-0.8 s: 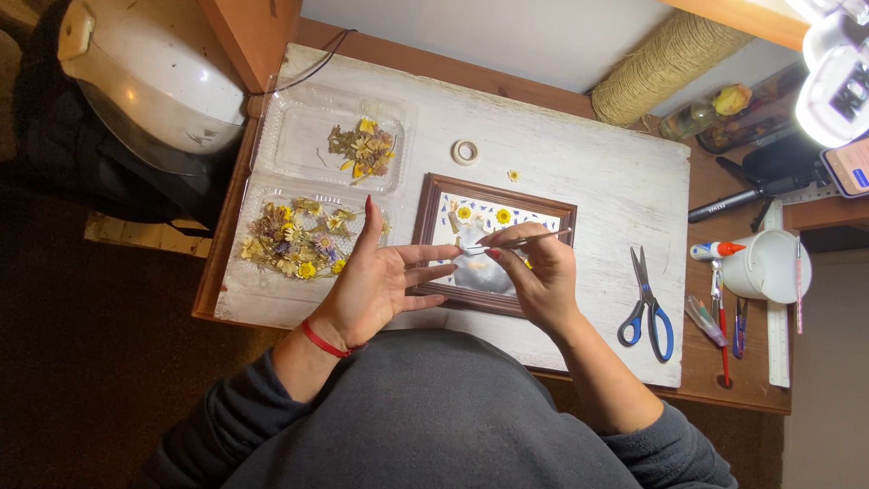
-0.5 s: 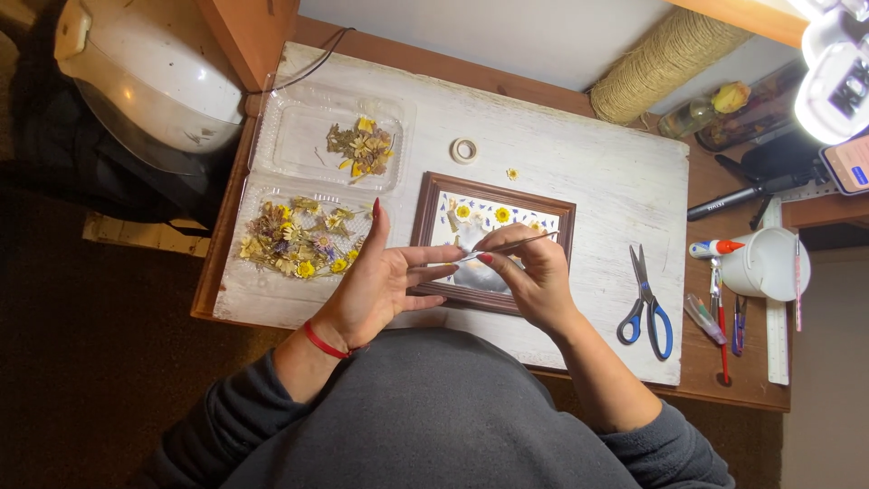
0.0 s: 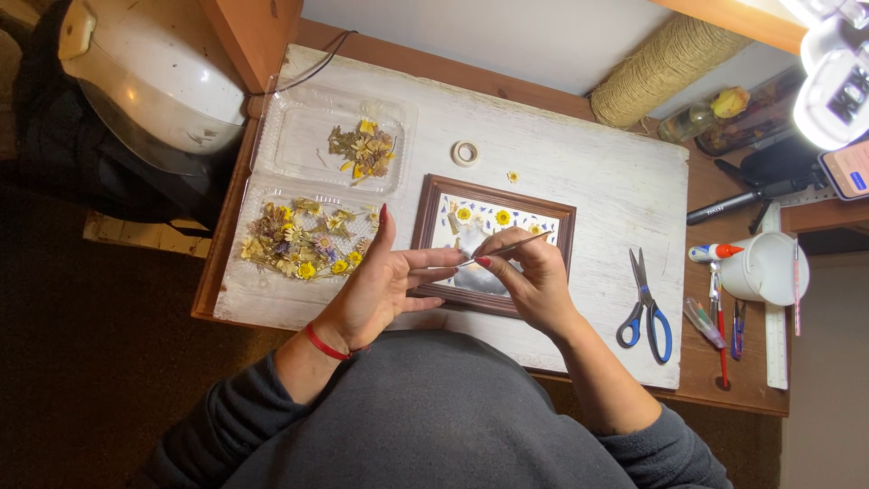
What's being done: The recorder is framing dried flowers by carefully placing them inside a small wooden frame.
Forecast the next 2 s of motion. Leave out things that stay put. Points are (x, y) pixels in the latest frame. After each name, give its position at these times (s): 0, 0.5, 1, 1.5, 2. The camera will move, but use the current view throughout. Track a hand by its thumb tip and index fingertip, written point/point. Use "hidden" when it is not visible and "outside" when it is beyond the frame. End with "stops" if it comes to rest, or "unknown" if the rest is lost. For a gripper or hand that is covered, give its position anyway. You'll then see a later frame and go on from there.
thin metal tweezers: (505, 249) (503, 255) (498, 278) (523, 243) (521, 260)
left hand: (377, 220)/(460, 261) (368, 212)/(459, 267) (365, 209)/(457, 270) (359, 213)/(459, 254) (366, 217)/(466, 259)
right hand: (483, 263)/(481, 257) (479, 259)/(480, 257) (476, 277)/(477, 279) (500, 256)/(500, 245) (489, 265)/(493, 259)

